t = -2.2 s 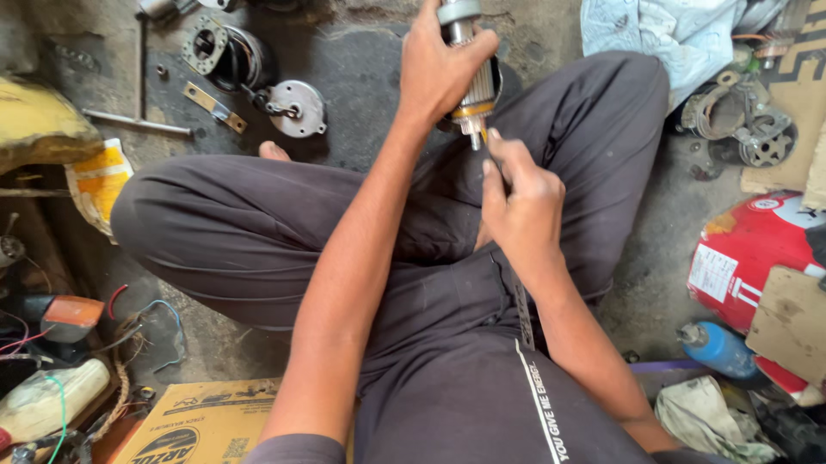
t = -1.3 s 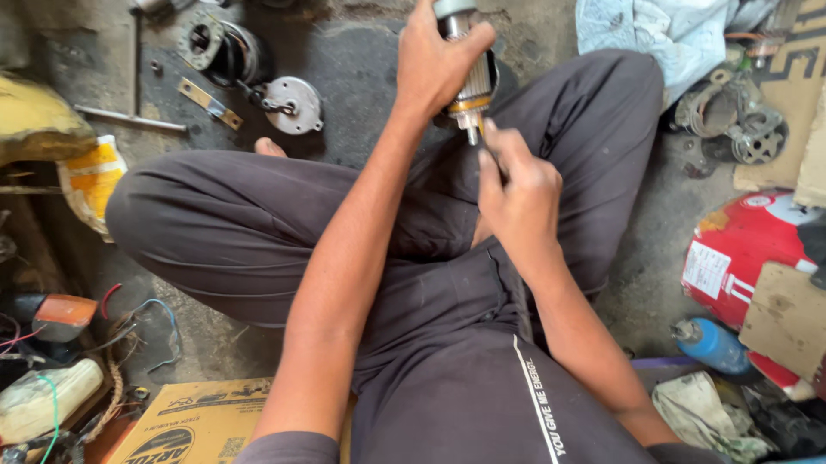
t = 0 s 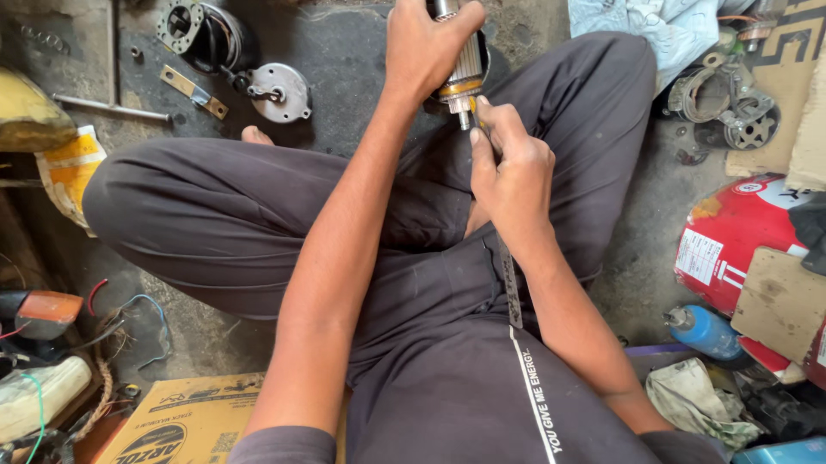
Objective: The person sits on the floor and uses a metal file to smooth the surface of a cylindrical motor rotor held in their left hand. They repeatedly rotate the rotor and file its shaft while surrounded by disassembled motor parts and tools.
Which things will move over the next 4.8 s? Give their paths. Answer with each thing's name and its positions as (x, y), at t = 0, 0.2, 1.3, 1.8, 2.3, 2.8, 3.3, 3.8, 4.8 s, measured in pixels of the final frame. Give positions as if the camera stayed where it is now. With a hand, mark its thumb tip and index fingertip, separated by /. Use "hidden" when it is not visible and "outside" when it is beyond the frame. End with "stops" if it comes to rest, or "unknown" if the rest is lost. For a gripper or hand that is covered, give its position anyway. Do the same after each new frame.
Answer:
cylindrical metal motor rotor: (452, 35) (456, 38) (456, 38) (455, 28) (454, 16) stops
flat metal file blade with yellow tip: (498, 217) (501, 221) (500, 218) (522, 219) (514, 213) (514, 208) (510, 213) (499, 214) (502, 223)
left hand: (480, 4)/(453, 2) (479, 7)/(448, 0) (481, 1)/(454, 3) (481, 3)/outside outside outside stops
right hand: (482, 138)/(485, 114) (481, 140)/(484, 116) (483, 145)/(488, 120) (510, 149)/(525, 120) (498, 143)/(513, 106) (488, 136)/(496, 97) (485, 138)/(489, 101) (481, 129)/(484, 91) (481, 141)/(487, 107)

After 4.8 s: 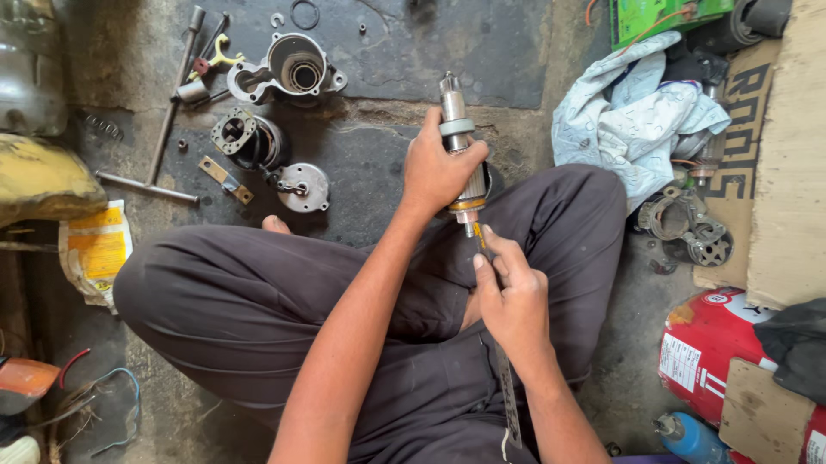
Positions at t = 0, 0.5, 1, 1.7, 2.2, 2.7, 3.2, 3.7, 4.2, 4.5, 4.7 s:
flat metal file blade with yellow tip: (498, 334) (492, 327) (485, 323) (486, 326) (488, 327) (522, 377) (497, 331) (490, 331) stops
right hand: (479, 258)/(485, 230) (479, 249)/(481, 225) (480, 249)/(482, 227) (478, 248)/(482, 224) (477, 250)/(481, 227) (478, 287)/(470, 259) (483, 257)/(489, 230) (479, 258)/(483, 232) (478, 253)/(477, 230) stops

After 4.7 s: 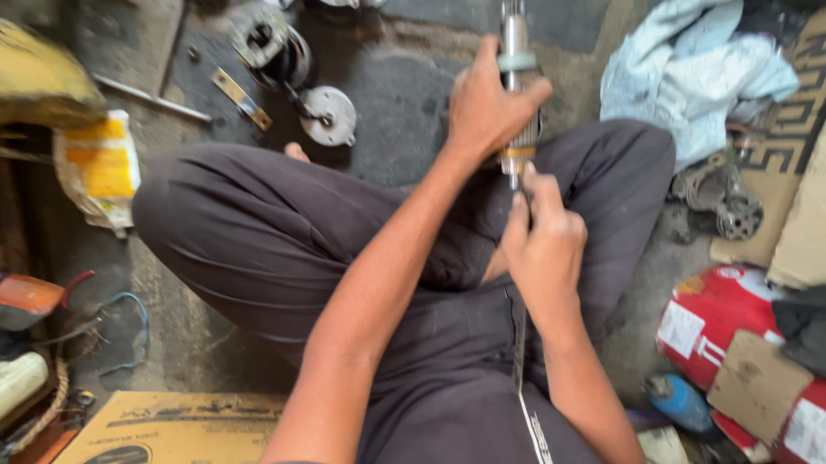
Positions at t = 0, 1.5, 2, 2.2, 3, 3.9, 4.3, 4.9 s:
flat metal file blade with yellow tip: (519, 277) (515, 280) (518, 283) (550, 331) (527, 284) stops
left hand: (542, 80)/(503, 50) (542, 85)/(505, 63) (537, 83)/(502, 60) (538, 80)/(502, 54) (542, 84)/(499, 59) (537, 83)/(493, 58) (534, 77)/(504, 70) (540, 69)/(495, 46)
right hand: (520, 198)/(524, 173) (520, 203)/(527, 178) (519, 206)/(526, 181) (517, 245)/(506, 223) (520, 208)/(530, 183) (519, 204)/(523, 183) (521, 204)/(525, 186) (520, 198)/(522, 169)

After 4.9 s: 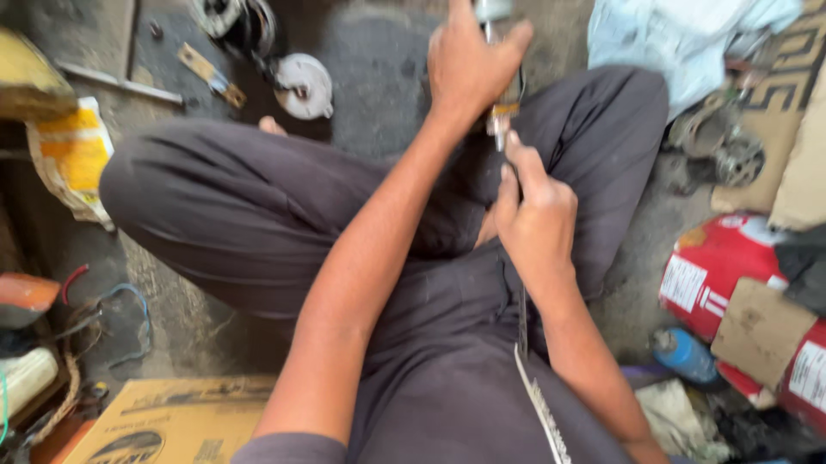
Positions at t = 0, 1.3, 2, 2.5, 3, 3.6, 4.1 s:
flat metal file blade with yellow tip: (518, 245) (510, 241) (511, 245) (515, 244) (519, 245) (513, 245) (559, 252)
left hand: (524, 23)/(475, 3) (517, 32)/(473, 9) (518, 22)/outside (521, 29)/(476, 6) (519, 35)/(475, 11) (519, 32)/(476, 8) (516, 53)/outside
right hand: (508, 160)/(507, 129) (508, 166)/(511, 142) (506, 163)/(505, 130) (508, 163)/(508, 143) (511, 167)/(511, 140) (507, 172)/(509, 143) (567, 185)/(594, 155)

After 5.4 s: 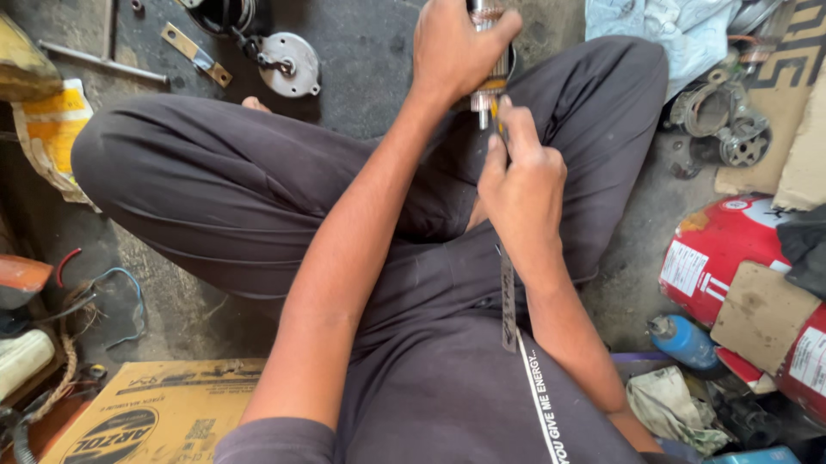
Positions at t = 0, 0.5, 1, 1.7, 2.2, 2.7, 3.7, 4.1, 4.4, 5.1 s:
flat metal file blade with yellow tip: (503, 227) (499, 219) (503, 223) (502, 233) (495, 220) (504, 219) (500, 217) (502, 210) stops
right hand: (495, 135)/(502, 102) (496, 141)/(504, 113) (496, 138)/(503, 108) (495, 139)/(504, 107) (496, 137)/(505, 117) (500, 126)/(512, 103) (498, 125)/(512, 99) (500, 124)/(512, 101) stops

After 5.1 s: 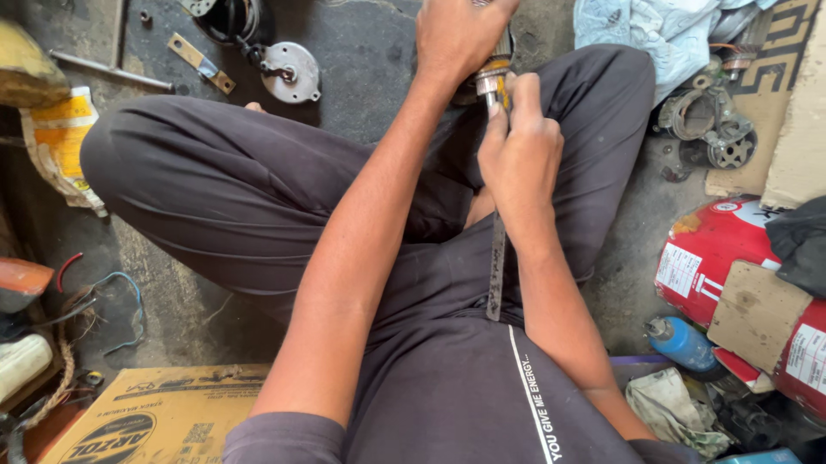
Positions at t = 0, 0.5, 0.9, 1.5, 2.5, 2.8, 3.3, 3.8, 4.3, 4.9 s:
flat metal file blade with yellow tip: (498, 198) (509, 212) (506, 204) (505, 205) (516, 214) (514, 212) (501, 200) (497, 208) (507, 207) (512, 207)
left hand: outside/(483, 2) outside/(483, 2) outside/(484, 3) outside (507, 4)/outside (506, 4)/outside outside/(478, 8) outside (504, 8)/(469, 3) (508, 4)/(480, 9)
right hand: (496, 110)/(508, 84) (496, 111)/(507, 89) (498, 112)/(507, 89) (492, 112)/(502, 88) (503, 133)/(512, 108) (501, 129)/(508, 105) (498, 114)/(504, 101) (494, 121)/(502, 99) (496, 122)/(507, 107) (501, 122)/(510, 106)

